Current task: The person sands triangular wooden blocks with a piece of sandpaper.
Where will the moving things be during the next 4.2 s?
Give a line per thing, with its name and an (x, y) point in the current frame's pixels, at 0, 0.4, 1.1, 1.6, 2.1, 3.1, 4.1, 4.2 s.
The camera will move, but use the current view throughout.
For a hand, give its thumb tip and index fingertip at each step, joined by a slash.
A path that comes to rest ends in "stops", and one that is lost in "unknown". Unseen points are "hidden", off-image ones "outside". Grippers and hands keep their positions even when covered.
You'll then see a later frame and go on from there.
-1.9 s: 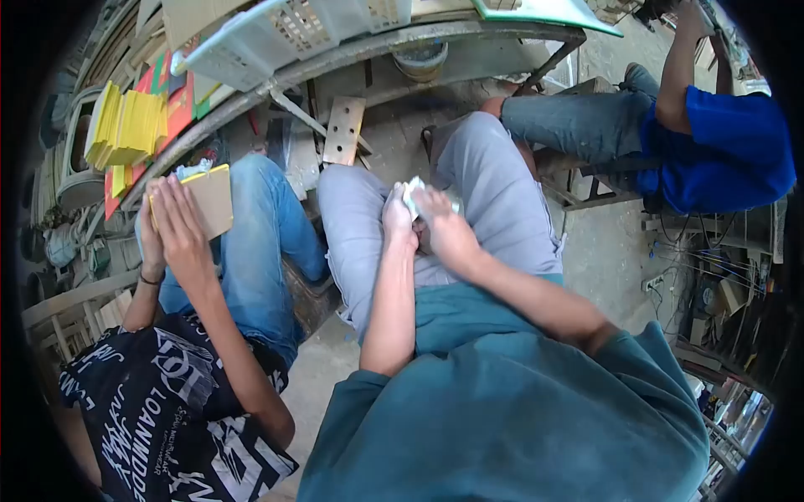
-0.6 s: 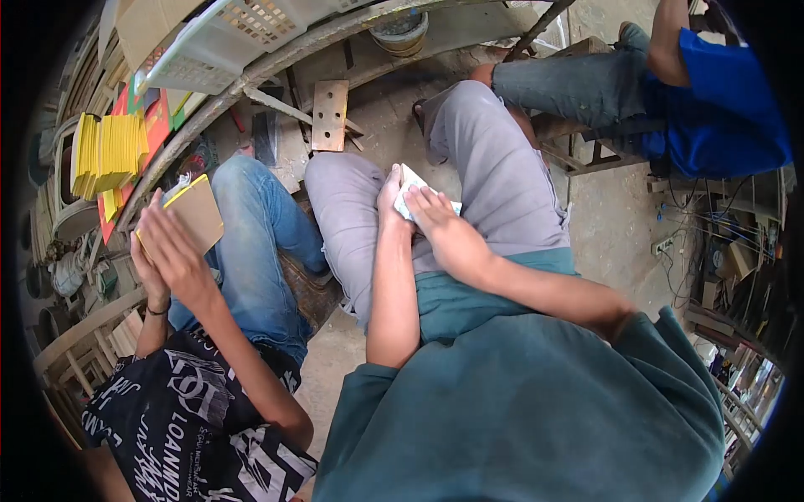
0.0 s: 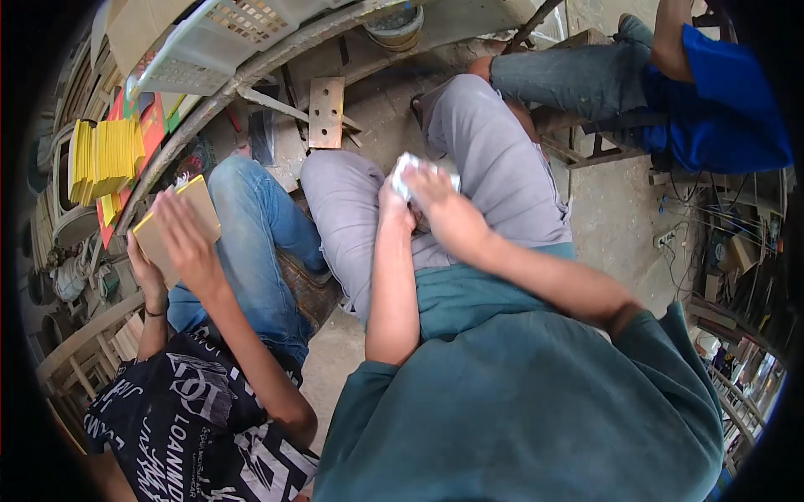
piece of sandpaper with blue-printed back: (415, 176) (416, 173) (403, 202) (483, 139) (508, 238) (498, 188) (466, 247) (506, 273)
triangular wooden block: hidden hidden (398, 174) (420, 215) (438, 269) (466, 235) (424, 159) (421, 170)
left hand: (400, 161)/(412, 165) (401, 161)/(417, 165) (377, 167)/(401, 159) (396, 174)/(431, 194) (474, 212)/(496, 254) (446, 147)/(477, 148) (372, 126)/(418, 135) (384, 129)/(429, 155)
right hand: (428, 206)/(413, 172) (425, 200)/(414, 167) (433, 216)/(400, 199) (500, 160)/(472, 137) (547, 239)/(512, 270) (551, 218)/(500, 212) (524, 262)/(470, 283) (549, 299)/(501, 314)

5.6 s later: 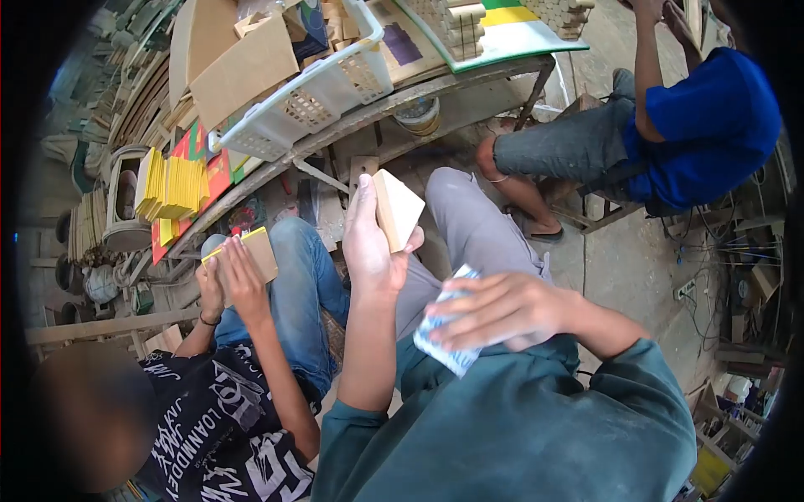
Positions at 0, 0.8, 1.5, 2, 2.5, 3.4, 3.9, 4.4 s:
piece of sandpaper with blue-printed back: (452, 324) (500, 240) (482, 285) (468, 250) (462, 234) (451, 222) (335, 57) (350, 47)
triangular wooden block: (397, 210) (423, 203) (315, 169) (228, 38) hidden hidden hidden hidden
triangular wooden block: hidden hidden hidden hidden hidden outside (257, 85) (247, 132)
left hand: (357, 182)/(386, 186) (415, 202)/(424, 174) (301, 173)/(313, 153) (208, 17)/(234, 24) (219, 19)/(220, 23) outside (295, 57)/(273, 52) (264, 124)/(238, 91)
right hand: (498, 327)/(451, 345) (540, 250)/(506, 245) (525, 271)/(485, 284) (484, 247)/(459, 240) (475, 232)/(457, 219) (462, 218)/(446, 208) (392, 68)/outside (411, 81)/(360, 31)

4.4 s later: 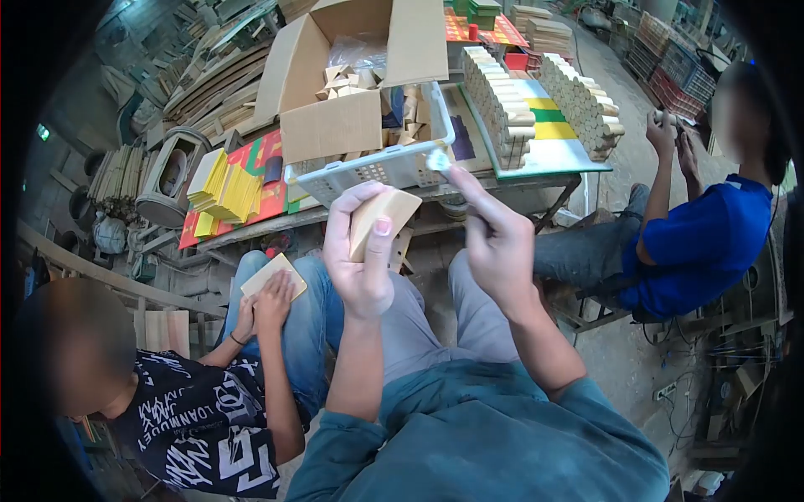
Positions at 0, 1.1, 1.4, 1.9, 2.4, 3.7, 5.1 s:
piece of sandpaper with blue-printed back: (438, 161) (456, 183) (452, 269) (495, 214) hidden (465, 140) (465, 140)
triangular wooden block: (382, 220) (416, 225) (328, 75) hidden hidden hidden hidden
clear plastic water bottle with red label: hidden hidden hidden hidden hidden (266, 251) (487, 357)
red bottle cap: hidden hidden hidden hidden hidden (252, 248) (425, 347)
left hand: (396, 220)/(380, 187) (417, 226)/(397, 197) (309, 75)/(319, 74) (292, 116)/(299, 104) (404, 331)/(370, 316) (264, 232)/(259, 247) (436, 336)/(410, 336)
right hand: (478, 211)/(458, 172) (482, 224)/(478, 185) (477, 288)/(464, 270) (497, 220)/(492, 219) (475, 196)/(485, 180) (472, 285)/(495, 264) (499, 386)/(479, 368)

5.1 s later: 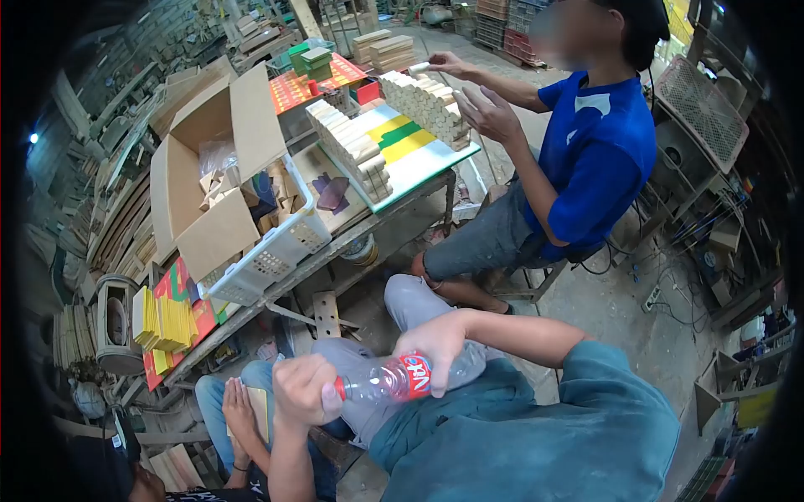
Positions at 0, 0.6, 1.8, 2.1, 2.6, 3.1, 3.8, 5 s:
clear plastic water bottle with red label: (404, 376) (361, 286) hidden hidden outside (362, 385) (399, 413) (298, 350)
red bottle cap: (337, 390) (295, 365) (338, 394) (341, 386) (317, 389) (308, 401) (344, 419) (327, 370)
left hand: (338, 378)/(323, 386) (269, 349)/(305, 369) (322, 385)/(349, 389) (323, 375)/(353, 385) (294, 377)/(329, 374) (304, 391)/(311, 398) (349, 416)/(340, 417) (319, 378)/(300, 378)
right hand: (439, 395)/(413, 387) (351, 287)/(342, 243) unknown

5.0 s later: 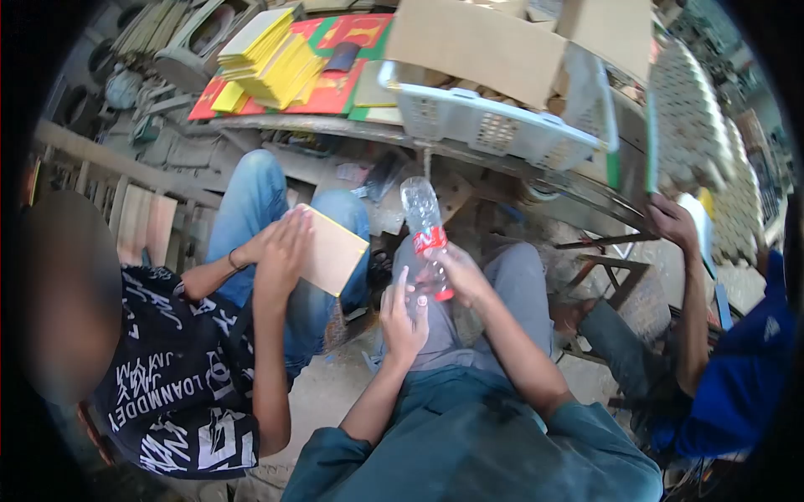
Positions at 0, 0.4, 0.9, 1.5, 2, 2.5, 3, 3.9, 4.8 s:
piece of sandpaper with blue-printed back: hidden hidden hidden (603, 150) (620, 164) (596, 219) (501, 243) (500, 246) (508, 252)
clear plastic water bottle with red label: (427, 238) (352, 165) hidden hidden hidden hidden hidden hidden hidden
red bottle cap: (443, 294) (374, 192) (321, 153) stops
open cardboard box: (502, 38) (502, 38) (502, 38) (502, 38) (502, 38) (502, 38) (533, 9) (547, 4) (535, 0)
left hand: (428, 294)/(403, 271) (417, 280)/(398, 270) (415, 282)/(396, 271) (416, 287)/(396, 278) (412, 280)/(393, 272) (431, 249)/(421, 243) (504, 54)/(520, 9) (554, 38)/(543, 20) (480, 94)/(483, 80)
right hand: (428, 249)/(425, 247) (348, 164)/(354, 173) (354, 174)/(357, 174) (614, 149)/(620, 148) (615, 148)/(614, 144) (606, 210)/(604, 201) (504, 243)/(499, 235) (504, 247)/(497, 240) (512, 254)/(504, 243)

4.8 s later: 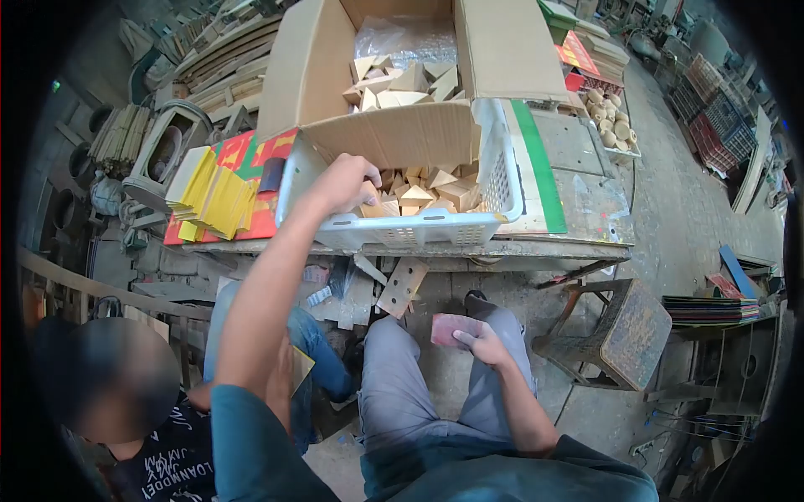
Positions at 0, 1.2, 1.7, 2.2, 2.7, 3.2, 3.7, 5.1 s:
piece of sandpaper with blue-printed back: (454, 331) (443, 319) (438, 333) (434, 350) (438, 374) (429, 363) (434, 377) (435, 363)
triangular wooden block: (369, 193) (437, 331) (432, 339) (426, 348) (431, 350) (436, 352) (440, 354) (433, 360)
left hand: (371, 201)/(373, 184) (414, 325)/(422, 321) (411, 313)/(423, 312) (425, 337)/(437, 335) (433, 345)/(444, 346) (430, 348)/(441, 345) (430, 352)/(440, 358) (427, 347)/(435, 352)
right hand: (454, 335)/(447, 325) (443, 322)/(437, 302) (449, 316)/(446, 305) (436, 360)/(432, 336) (444, 391)/(441, 364) (438, 375)/(435, 348) (439, 398)/(440, 367) (439, 388)/(443, 355)

